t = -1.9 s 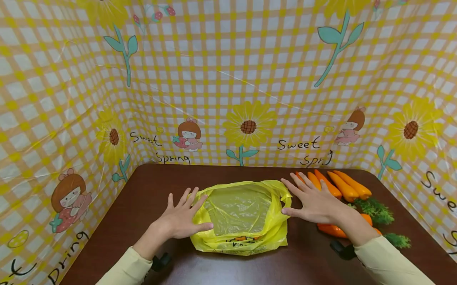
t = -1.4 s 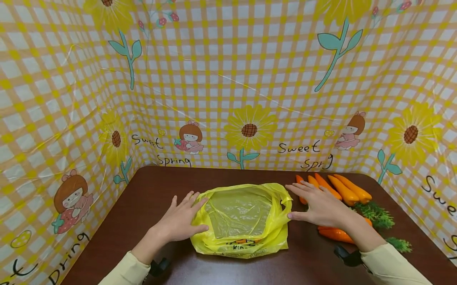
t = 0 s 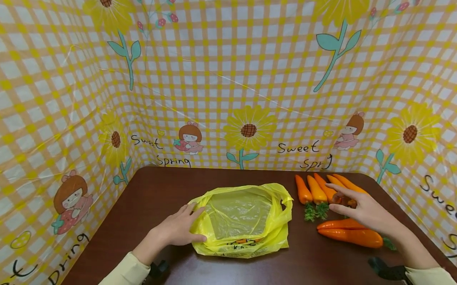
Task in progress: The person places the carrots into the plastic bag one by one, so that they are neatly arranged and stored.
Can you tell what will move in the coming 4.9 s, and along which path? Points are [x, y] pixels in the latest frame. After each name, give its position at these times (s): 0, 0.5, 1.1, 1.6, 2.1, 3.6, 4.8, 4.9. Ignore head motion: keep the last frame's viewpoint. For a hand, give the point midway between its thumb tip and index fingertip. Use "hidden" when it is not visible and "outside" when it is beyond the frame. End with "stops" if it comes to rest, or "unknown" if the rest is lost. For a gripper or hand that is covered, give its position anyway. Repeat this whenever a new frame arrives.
right hand: [337, 193] [344, 198] [360, 205] [371, 215] [381, 223] [376, 232] stops

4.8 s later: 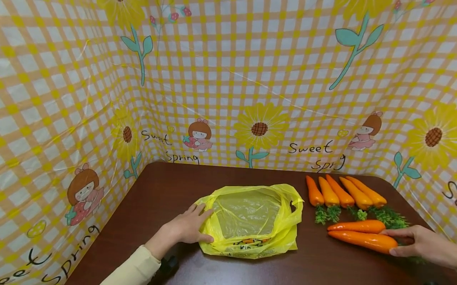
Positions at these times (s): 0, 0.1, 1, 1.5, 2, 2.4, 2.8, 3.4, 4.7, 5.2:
orange toy carrot with green leaves: [369, 241] [369, 240] [368, 240] [367, 240] [365, 233] [355, 221] [341, 210] [313, 197] [252, 187] [246, 193]
right hand: [392, 237] [392, 238] [394, 237] [393, 236] [389, 230] [380, 219] [365, 207] [337, 194] [275, 185] [269, 190]

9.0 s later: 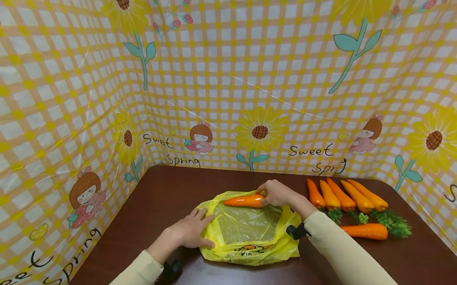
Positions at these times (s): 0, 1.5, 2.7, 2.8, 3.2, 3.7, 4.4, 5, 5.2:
right hand: [268, 198] [269, 194] [301, 193] [305, 194] [318, 197] [338, 200] [358, 207] [371, 214] [375, 216]

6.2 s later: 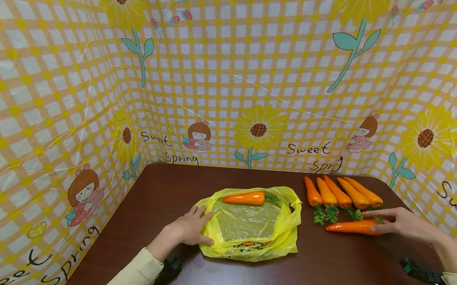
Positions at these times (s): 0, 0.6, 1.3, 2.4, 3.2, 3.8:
orange toy carrot with green leaves: [357, 227] [357, 227] [360, 230] [360, 231] [363, 225] [354, 215]
right hand: [376, 217] [376, 220] [378, 226] [382, 229] [385, 222] [374, 210]

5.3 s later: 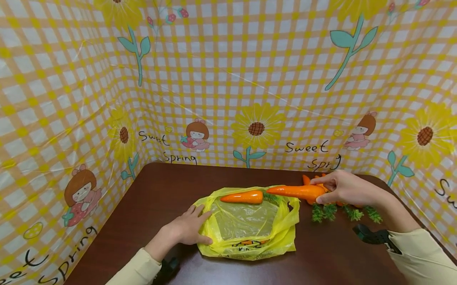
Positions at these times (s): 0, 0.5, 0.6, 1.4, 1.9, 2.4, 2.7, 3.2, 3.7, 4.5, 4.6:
orange toy carrot with green leaves: [301, 192] [282, 190] [278, 190] [256, 193] [248, 196] [246, 204] [247, 206] stops
right hand: [322, 191] [302, 189] [299, 189] [276, 191] [266, 194] [266, 201] [268, 204] stops

